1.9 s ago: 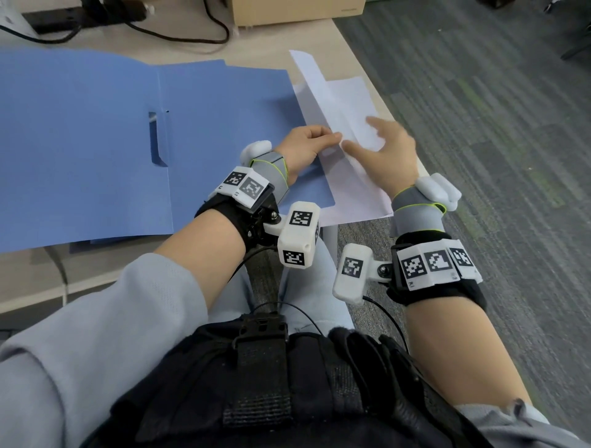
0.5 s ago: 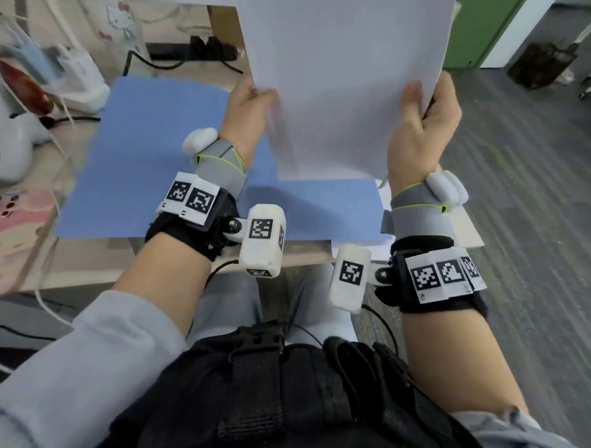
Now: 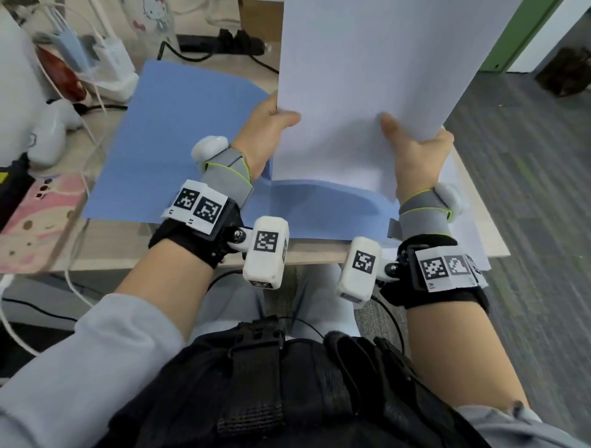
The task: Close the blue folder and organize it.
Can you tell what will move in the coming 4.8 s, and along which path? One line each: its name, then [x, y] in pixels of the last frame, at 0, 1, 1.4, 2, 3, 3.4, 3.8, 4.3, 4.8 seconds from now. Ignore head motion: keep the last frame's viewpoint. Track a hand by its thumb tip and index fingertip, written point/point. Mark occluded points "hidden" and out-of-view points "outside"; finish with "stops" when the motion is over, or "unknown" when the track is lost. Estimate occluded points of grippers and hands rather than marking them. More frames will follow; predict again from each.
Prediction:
blue folder: [217, 139] [217, 139] [217, 139] [217, 139] [217, 139] [217, 139] [245, 149] [235, 139] [329, 118]
white paper sheets: [365, 88] [330, 154] [329, 153] [331, 153] [318, 162] stops
left hand: [303, 121]/[309, 105] [254, 163]/[271, 150] [254, 171]/[281, 163] [251, 168]/[274, 157] [254, 173]/[280, 161] [208, 157]/[221, 143] [119, 162]/[129, 147] [126, 88]/[181, 109] [285, 160]/[290, 140]
right hand: [379, 117]/[393, 119] [351, 168]/[372, 167] [346, 173]/[366, 173] [341, 174]/[369, 170] [346, 169]/[353, 140] [275, 171]/[279, 165] [259, 168]/[276, 158] [248, 145]/[264, 161] [293, 148]/[278, 146]

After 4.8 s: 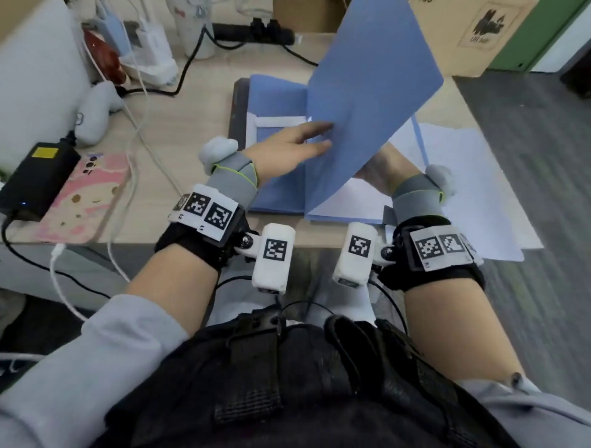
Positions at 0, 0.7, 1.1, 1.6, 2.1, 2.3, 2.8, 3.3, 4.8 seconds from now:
blue folder: [365, 106] [379, 157] [373, 157] [376, 145] [365, 142] [366, 139] [363, 125] [362, 130] [328, 127]
white label strip: [280, 121] [280, 121] [280, 121] [280, 121] [284, 100] [285, 104] [292, 83] [278, 87] [263, 109]
left hand: [327, 143]/[331, 124] [334, 159]/[334, 157] [327, 157]/[319, 134] [307, 151]/[308, 133] [269, 88]/[272, 90] [272, 104]/[279, 110] [281, 94]/[290, 104] [265, 80]/[271, 93] [277, 95]/[284, 120]
right hand: [337, 131]/[320, 130] [434, 174]/[432, 167] [412, 194]/[421, 184] [407, 154]/[411, 150] [402, 143]/[411, 131] [403, 141]/[413, 128] [398, 136]/[407, 124] [397, 134]/[406, 120] [364, 122]/[374, 115]

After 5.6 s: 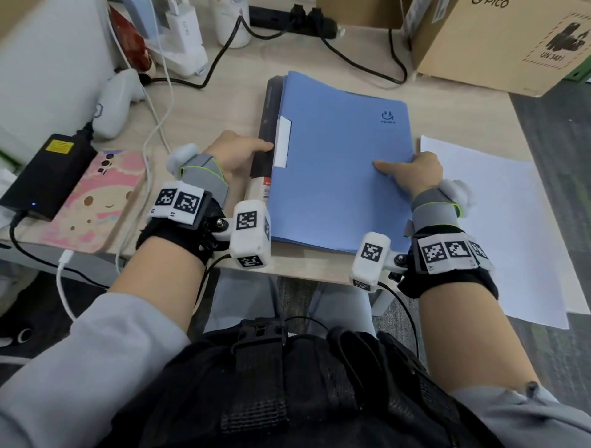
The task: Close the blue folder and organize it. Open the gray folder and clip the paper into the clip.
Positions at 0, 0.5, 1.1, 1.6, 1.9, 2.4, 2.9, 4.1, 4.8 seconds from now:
blue folder: [342, 164] [347, 155] [348, 148] [326, 192] [326, 192] hidden hidden hidden hidden
gray folder with metal clips: [267, 129] [262, 112] [238, 64] [270, 71] [324, 110] [333, 159] [338, 166] [420, 184] [414, 140]
left hand: [276, 149]/[264, 156] [278, 128]/[277, 125] [216, 7]/outside [205, 5]/outside [272, 87]/[264, 67] [288, 143]/[287, 140] [305, 156]/[276, 155] [368, 179]/[336, 172] [358, 154]/[359, 156]
right hand: [377, 161]/[397, 165] [379, 160]/[396, 168] [406, 155]/[418, 159] [395, 156]/[385, 165] [394, 112]/[409, 140] [381, 172]/[399, 184] [385, 174]/[402, 186] [524, 193]/[504, 193] [466, 113]/[467, 85]

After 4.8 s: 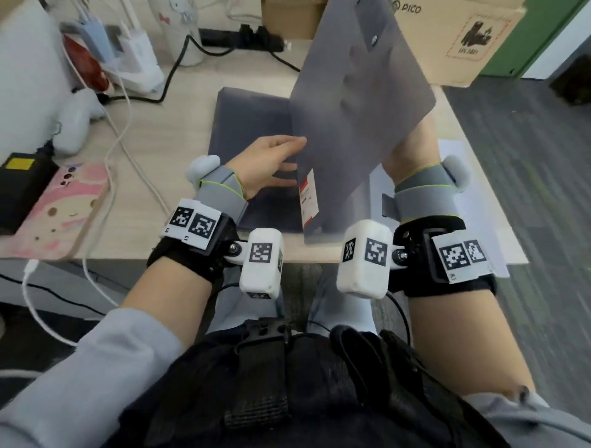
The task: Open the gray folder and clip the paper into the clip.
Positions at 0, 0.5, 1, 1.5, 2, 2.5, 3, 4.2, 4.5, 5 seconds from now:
gray folder with metal clips: [351, 125] [262, 148] [276, 163] [285, 166] [290, 170] stops
left hand: [304, 141]/[307, 145] [136, 56]/[214, 83] [146, 168]/[155, 168] [149, 164]/[152, 168] [145, 148]/[154, 159] [139, 105]/[143, 115] [163, 107]/[165, 105] [327, 102]/[327, 105] [328, 109]/[329, 108] [331, 94]/[335, 94]
right hand: [383, 94]/[379, 70] [203, 105]/[229, 78] [197, 156]/[221, 138] [234, 157]/[261, 129] [232, 157]/[260, 130] [233, 157]/[261, 131] [236, 157]/[262, 130] [343, 140]/[394, 126] stops

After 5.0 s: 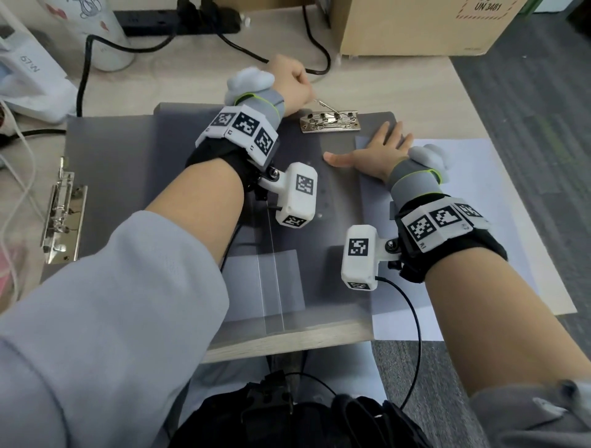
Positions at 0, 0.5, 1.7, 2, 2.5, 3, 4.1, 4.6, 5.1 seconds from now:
white paper sheets: [471, 194] [471, 194] [471, 194] [471, 194] [471, 194] [457, 213] [456, 218] [453, 193] [485, 107]
left hand: [302, 96]/[306, 98] [341, 89]/[329, 102] [349, 103]/[350, 121] [376, 162]/[376, 151] [438, 250]/[443, 238] [474, 249]/[466, 245] [476, 242]/[472, 251] [490, 234]/[498, 246] [378, 137]/[381, 157]
right hand: [323, 156]/[389, 126] [323, 156]/[388, 126] [338, 160]/[388, 133] [388, 184]/[410, 166] [478, 238]/[486, 218] [507, 249]/[509, 232] [492, 250]/[509, 227] [504, 254]/[502, 241] outside

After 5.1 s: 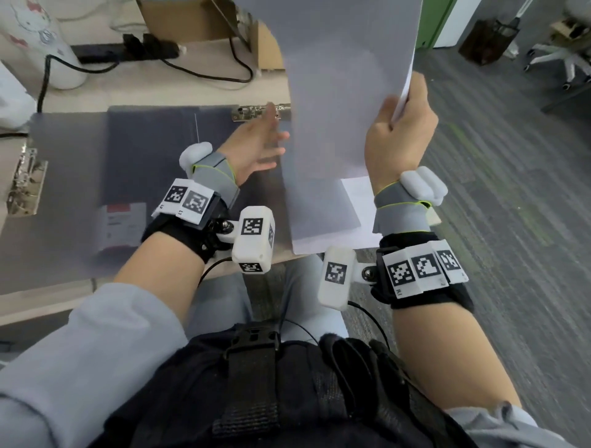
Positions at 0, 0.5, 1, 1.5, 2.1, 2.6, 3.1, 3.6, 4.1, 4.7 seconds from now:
white paper sheets: [344, 83] [284, 87] [264, 109] [271, 186] [271, 175] [273, 180] [269, 174] [270, 175] [261, 179] [261, 179]
left hand: [271, 103]/[284, 124] [228, 106]/[233, 88] [193, 104]/[190, 80] [208, 166]/[222, 157] [208, 153]/[226, 140] [209, 165]/[218, 153] [208, 159]/[224, 153] [210, 159]/[208, 162] [230, 156]/[235, 134] [225, 145]/[238, 124]
right hand: [396, 109]/[391, 85] [314, 105]/[322, 93] [295, 107]/[301, 114] [329, 163]/[318, 156] [327, 153]/[319, 140] [326, 150]/[319, 138] [321, 141]/[316, 134] [313, 148]/[319, 147] [274, 137]/[273, 132] [257, 84]/[251, 101]

